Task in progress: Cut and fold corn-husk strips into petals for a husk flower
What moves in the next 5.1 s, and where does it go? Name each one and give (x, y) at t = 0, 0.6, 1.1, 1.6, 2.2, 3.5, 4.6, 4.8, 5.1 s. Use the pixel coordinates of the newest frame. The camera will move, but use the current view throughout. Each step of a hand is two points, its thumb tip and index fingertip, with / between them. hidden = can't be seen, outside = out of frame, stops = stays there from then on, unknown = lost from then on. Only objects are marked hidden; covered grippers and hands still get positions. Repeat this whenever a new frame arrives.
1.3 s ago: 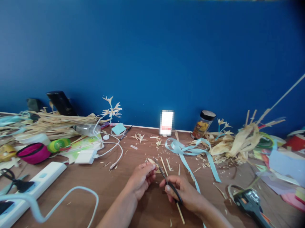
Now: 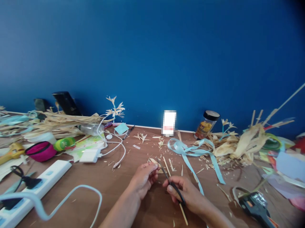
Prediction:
black-handled scissors: (172, 184) (172, 184) (172, 184) (172, 183) (173, 184) (180, 170) (185, 161) (181, 163) (176, 161)
small corn-husk petal: (154, 162) (154, 162) (154, 162) (154, 162) (154, 159) (150, 158) (134, 171) (140, 168) (148, 160)
wide corn-husk scrap: hidden (160, 171) (160, 171) (160, 171) (160, 171) (160, 171) (169, 150) (170, 147) (164, 150)
left hand: (159, 164)/(158, 166) (158, 164)/(158, 167) (159, 165)/(158, 167) (158, 163)/(157, 166) (158, 161)/(157, 162) (154, 158)/(153, 160) (140, 173)/(140, 172) (146, 171)/(144, 171) (152, 164)/(151, 163)
right hand: (167, 187)/(164, 188) (167, 186)/(165, 189) (167, 186)/(165, 190) (167, 185)/(166, 187) (168, 187)/(166, 177) (183, 179)/(186, 174) (193, 168)/(191, 162) (189, 164)/(186, 157) (186, 161)/(184, 161)

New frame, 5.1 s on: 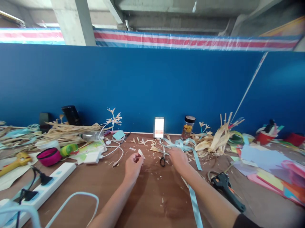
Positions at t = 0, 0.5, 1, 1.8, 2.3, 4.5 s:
thin wooden stick: hidden (181, 157) (179, 155) (178, 166) (165, 165) (139, 132)
small corn-husk petal: (141, 154) (147, 157) (154, 168) (153, 166) (155, 165) (150, 163)
left hand: (144, 157)/(143, 156) (148, 158)/(148, 161) (151, 167)/(150, 170) (151, 167)/(151, 169) (154, 167)/(155, 170) (148, 166)/(152, 165)
right hand: (171, 155)/(170, 155) (181, 162)/(180, 162) (181, 157)/(180, 157) (175, 160)/(175, 162) (159, 167)/(158, 166) (134, 135)/(134, 134)

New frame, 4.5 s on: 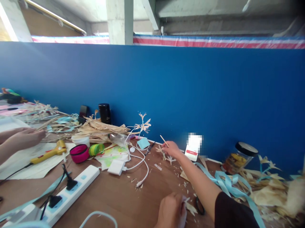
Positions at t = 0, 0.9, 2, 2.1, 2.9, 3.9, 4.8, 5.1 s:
thin wooden stick: (168, 146) (166, 143) (172, 145) (172, 144) (166, 147) (191, 161) (233, 226) (228, 225)
small corn-husk petal: (186, 200) (186, 200) (186, 200) (185, 200) (185, 200) (187, 195) (203, 196) (209, 207)
left hand: (182, 204)/(187, 203) (182, 203)/(187, 203) (182, 203)/(185, 204) (182, 204)/(185, 204) (181, 205)/(185, 203) (188, 198)/(189, 200) (206, 201)/(204, 203) (208, 210)/(214, 213)
right hand: (162, 148)/(162, 146) (167, 146)/(165, 147) (165, 148)/(166, 146) (166, 148)/(167, 146) (164, 149)/(164, 149) (189, 154)/(181, 159) (215, 202)/(210, 199) (214, 201)/(208, 204)

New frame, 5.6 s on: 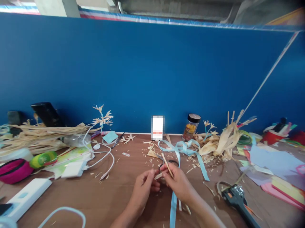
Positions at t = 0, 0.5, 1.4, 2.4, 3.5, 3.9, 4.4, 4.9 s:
thin wooden stick: (174, 180) (171, 175) (168, 179) (167, 179) (165, 180) (167, 179) (171, 176) (177, 180)
small corn-husk petal: (159, 175) (156, 168) (157, 174) (157, 175) (155, 176) (157, 174) (159, 171) (162, 178)
left hand: (155, 171)/(160, 172) (155, 171)/(157, 171) (158, 173)/(159, 175) (157, 174)/(159, 179) (157, 174)/(158, 179) (157, 174)/(159, 178) (157, 174)/(158, 180) (161, 178)/(160, 183)
right hand: (164, 173)/(161, 170) (165, 169)/(161, 164) (161, 174)/(155, 171) (162, 174)/(155, 175) (161, 177)/(156, 163) (160, 174)/(155, 174) (166, 167)/(162, 167) (164, 173)/(162, 169)

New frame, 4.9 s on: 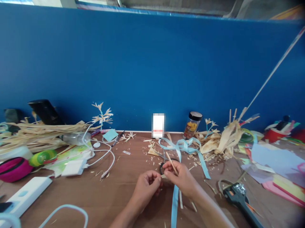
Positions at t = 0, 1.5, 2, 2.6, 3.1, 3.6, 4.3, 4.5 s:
thin wooden stick: (179, 179) (170, 181) (170, 180) (171, 177) (185, 169) (180, 181) (175, 181) (170, 177)
small corn-husk petal: (163, 177) (160, 174) (159, 176) (157, 168) (163, 174) (161, 175) (152, 170) (151, 168)
left hand: (162, 176)/(161, 181) (162, 175)/(162, 180) (162, 178)/(163, 187) (158, 173)/(159, 181) (162, 179)/(162, 189) (160, 175)/(159, 184) (155, 170)/(154, 173) (155, 170)/(153, 172)
right hand: (165, 172)/(164, 168) (162, 176)/(159, 175) (162, 177)/(158, 176) (164, 172)/(162, 166) (175, 159)/(172, 161) (165, 173)/(166, 174) (166, 168)/(161, 163) (165, 168)/(161, 165)

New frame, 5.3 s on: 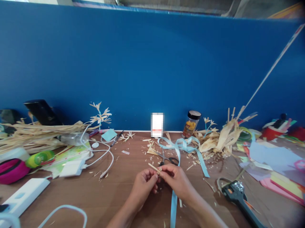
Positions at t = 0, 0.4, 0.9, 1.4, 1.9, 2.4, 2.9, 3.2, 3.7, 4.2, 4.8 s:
thin wooden stick: (168, 177) (168, 177) (173, 171) (167, 178) (179, 167) (172, 177) (171, 175) (168, 180) (169, 180) (170, 178) (183, 170)
small corn-husk petal: (158, 172) (158, 173) (158, 167) (158, 174) (160, 169) (157, 172) (154, 172) (156, 172) (157, 174) (158, 173) (154, 168)
left hand: (159, 173)/(159, 177) (159, 174)/(159, 178) (157, 172)/(157, 176) (159, 173)/(158, 177) (159, 173)/(157, 178) (157, 171)/(156, 175) (156, 170)/(153, 173) (157, 173)/(156, 172) (159, 173)/(158, 177) (159, 173)/(158, 178) (155, 170)/(155, 172)
right hand: (160, 172)/(155, 172) (161, 171)/(156, 172) (168, 165)/(165, 157) (161, 173)/(158, 173) (172, 160)/(168, 161) (162, 174)/(163, 179) (165, 167)/(162, 175) (160, 174)/(158, 174) (161, 171)/(156, 172) (162, 171)/(158, 174) (175, 159)/(171, 159)

